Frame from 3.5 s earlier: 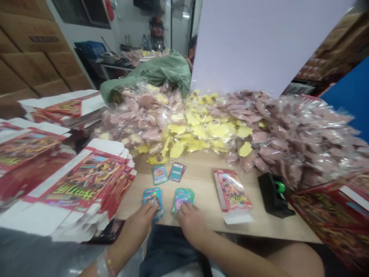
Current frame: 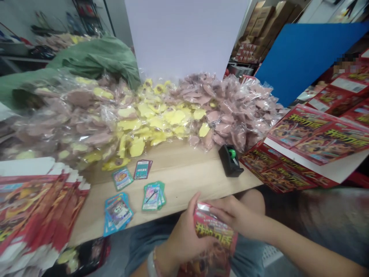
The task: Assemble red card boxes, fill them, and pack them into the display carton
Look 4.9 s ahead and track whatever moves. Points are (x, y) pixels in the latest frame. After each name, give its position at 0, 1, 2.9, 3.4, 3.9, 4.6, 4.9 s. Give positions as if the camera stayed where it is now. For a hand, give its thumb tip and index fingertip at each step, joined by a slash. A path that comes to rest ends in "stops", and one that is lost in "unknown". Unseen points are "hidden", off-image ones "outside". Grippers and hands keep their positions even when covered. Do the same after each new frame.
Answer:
red card box: (212, 242) (211, 164) (350, 135) (345, 139) (330, 143) stops
red card box: hidden hidden (269, 170) (283, 158) (222, 221) (218, 246) (203, 192)
left hand: (213, 241)/(196, 193) (210, 163)/(209, 161) (289, 177)/(303, 155) (306, 166)/(314, 135) (221, 207)/(217, 197) (220, 228)/(202, 191) (207, 187)/(215, 176)
right hand: (211, 210)/(203, 217) (239, 170)/(241, 174) outside (341, 133)/outside (244, 188)/(218, 190) (223, 217)/(206, 210) (247, 172)/(246, 166)

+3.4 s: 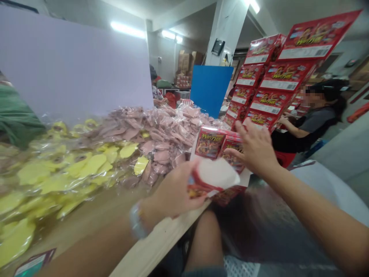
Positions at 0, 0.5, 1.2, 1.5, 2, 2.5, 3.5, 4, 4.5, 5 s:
red card box: (209, 179) outside outside (133, 271) (151, 219) (151, 221) (144, 226) (144, 226) (144, 223) (109, 226)
small bunch of trading cards: hidden hidden hidden hidden hidden hidden outside outside (144, 156) (113, 117)
left hand: (207, 198)/(204, 164) outside outside outside/(109, 267) (127, 241)/(131, 228) (125, 245)/(129, 237) outside outside (136, 251)/(154, 208) (96, 243)/(102, 216)
right hand: (223, 153)/(236, 129) (161, 254)/(137, 270) outside (177, 215)/(179, 203) (179, 202)/(180, 202) (142, 229)/(146, 242) outside outside/(84, 265) (145, 154)/(147, 154) (108, 117)/(106, 116)

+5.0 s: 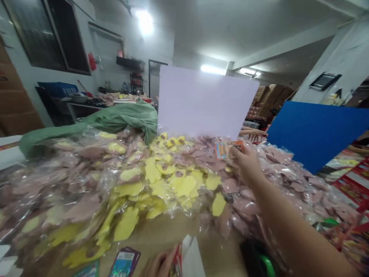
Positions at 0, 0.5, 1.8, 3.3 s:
red card box: (180, 262) hidden hidden outside
small bunch of trading cards: (227, 149) (185, 144) hidden hidden
right hand: (223, 148)/(219, 146) (182, 143)/(183, 142) unknown

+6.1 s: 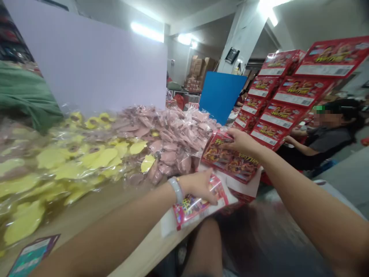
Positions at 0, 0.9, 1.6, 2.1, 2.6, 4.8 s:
red card box: (199, 203) (171, 243) outside outside outside (149, 247)
left hand: (217, 206)/(219, 180) (166, 215)/(149, 183) outside outside outside unknown

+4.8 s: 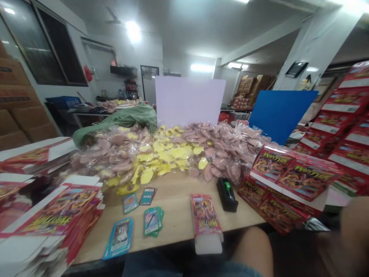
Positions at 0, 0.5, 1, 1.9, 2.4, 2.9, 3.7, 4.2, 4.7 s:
red card box: (206, 217) (206, 217) (206, 217) (206, 217) (202, 209) (186, 201) (173, 187) (197, 206) (203, 242)
small bunch of trading cards: hidden hidden hidden (148, 222) (221, 203) (199, 163) (197, 172) hidden hidden

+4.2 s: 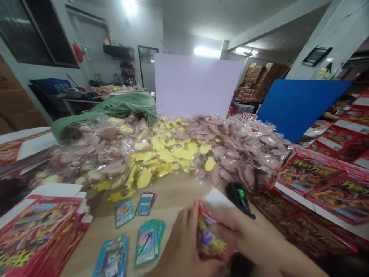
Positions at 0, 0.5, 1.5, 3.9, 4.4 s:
red card box: (212, 232) outside (226, 212) (311, 170) (321, 171)
red card box: hidden hidden hidden (288, 216) (271, 223)
left hand: (214, 253)/(197, 202) outside/(200, 248) (215, 216)/(221, 202) (317, 237)/(317, 207) (271, 210)/(244, 182)
right hand: (211, 231)/(207, 235) (234, 265)/(215, 251) (256, 208)/(254, 208) (301, 163)/(313, 158) (295, 224)/(283, 204)

